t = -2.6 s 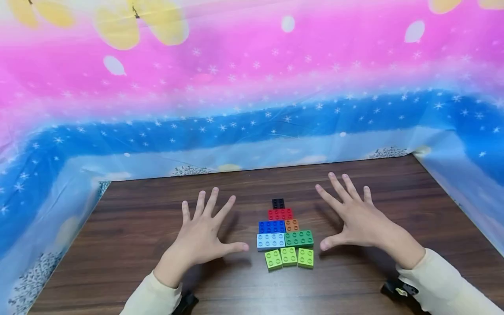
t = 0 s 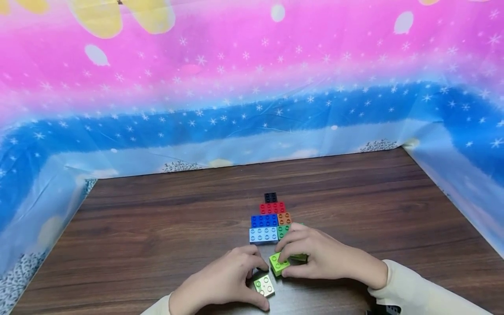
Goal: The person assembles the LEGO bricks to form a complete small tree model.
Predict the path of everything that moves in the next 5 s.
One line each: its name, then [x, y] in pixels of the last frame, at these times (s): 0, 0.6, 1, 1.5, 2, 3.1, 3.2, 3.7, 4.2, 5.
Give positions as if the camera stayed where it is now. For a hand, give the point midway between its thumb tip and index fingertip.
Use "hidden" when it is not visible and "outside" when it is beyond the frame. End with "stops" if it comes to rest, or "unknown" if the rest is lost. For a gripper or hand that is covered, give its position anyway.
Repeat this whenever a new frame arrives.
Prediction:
lime green square brick: [264, 285] [264, 262] [266, 256] [266, 256] [266, 255] [266, 253] stops
lime green square brick: [279, 263] [281, 240] [277, 246] [276, 250] [275, 250] [274, 249] stops
left hand: [266, 281] [265, 262] [267, 254] [269, 254] [271, 255] [271, 252] [271, 252] [271, 252] [273, 252] [271, 248]
right hand: [274, 264] [278, 243] [277, 250] [277, 253] [272, 252] stops

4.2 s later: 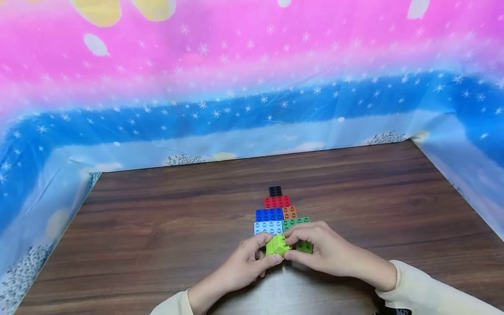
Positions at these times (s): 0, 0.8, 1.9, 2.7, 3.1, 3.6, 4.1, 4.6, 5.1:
lime green square brick: [305, 247] [305, 247] [305, 247] [305, 247] [305, 247] [305, 247] [305, 247] [301, 246] [300, 265]
right hand: [278, 248] [277, 245] [275, 247] [275, 248] [275, 246] [275, 246] [276, 248] [295, 253] [292, 265]

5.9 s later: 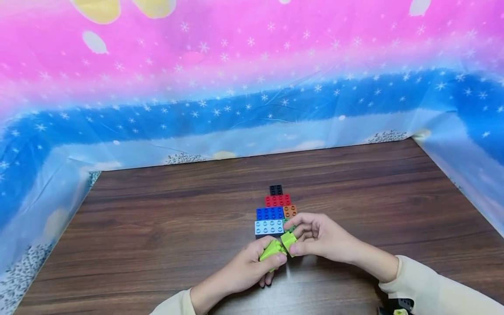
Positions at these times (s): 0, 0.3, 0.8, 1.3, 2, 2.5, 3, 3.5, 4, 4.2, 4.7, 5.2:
lime green square brick: [290, 242] [287, 243] [284, 245] [284, 245] [283, 245] [283, 249] [283, 248] [283, 245] [283, 248] stops
right hand: [281, 236] [280, 239] [277, 241] [277, 241] [278, 241] [277, 243] [277, 244] [277, 241] [277, 243] stops

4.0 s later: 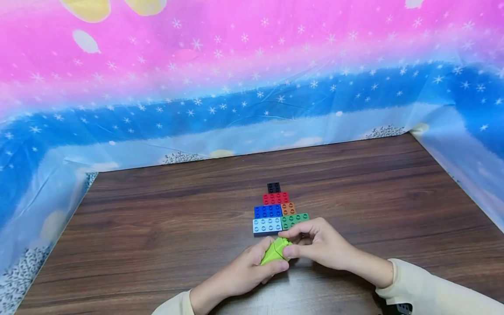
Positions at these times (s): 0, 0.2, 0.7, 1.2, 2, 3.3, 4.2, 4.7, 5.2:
lime green square brick: [267, 257] [267, 259] [266, 258] [267, 258] [266, 258] [258, 250] stops
lime green square brick: [273, 252] [273, 254] [273, 253] [273, 253] [274, 253] [266, 244] stops
light blue long brick: [267, 226] [267, 226] [267, 226] [267, 226] [267, 226] [270, 216] [266, 223] stops
left hand: [279, 256] [281, 256] [279, 255] [280, 254] [279, 254] [274, 243] stops
right hand: [275, 241] [275, 243] [274, 244] [274, 243] [270, 221] [269, 214] [268, 222] stops

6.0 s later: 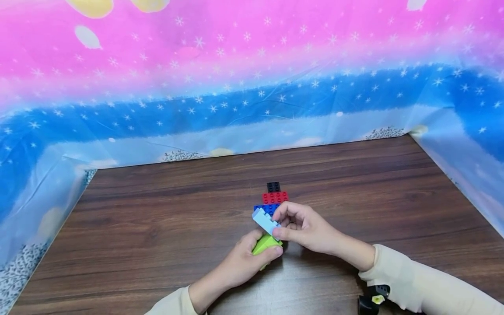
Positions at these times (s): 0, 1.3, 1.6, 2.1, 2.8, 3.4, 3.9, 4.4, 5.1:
dark green long brick: [296, 219] [296, 219] [296, 219] [294, 226] [290, 236] [287, 236] stops
right hand: [268, 225] [267, 228] [273, 217] [289, 233] [287, 232] [279, 232] stops

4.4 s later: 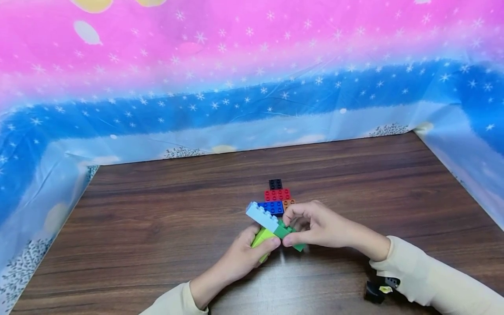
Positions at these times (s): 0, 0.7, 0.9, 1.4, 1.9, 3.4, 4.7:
lime green square brick: [257, 244] [256, 244] [257, 246] [262, 256] [260, 259] [256, 263] [256, 264]
lime green square brick: [261, 239] [261, 238] [261, 239] [260, 240] [264, 250] [263, 256] [264, 257]
lime green square brick: [267, 234] [266, 233] [267, 233] [265, 233] [266, 237] [270, 249] [271, 251]
dark green long brick: [289, 235] [287, 235] [288, 236] [287, 234] [288, 238] [288, 254] [289, 257]
dark blue long brick: [272, 207] [272, 207] [272, 207] [272, 207] [272, 207] [282, 217] [279, 226]
right hand: [280, 233] [278, 233] [278, 234] [276, 231] [277, 208] [273, 207] [271, 215]

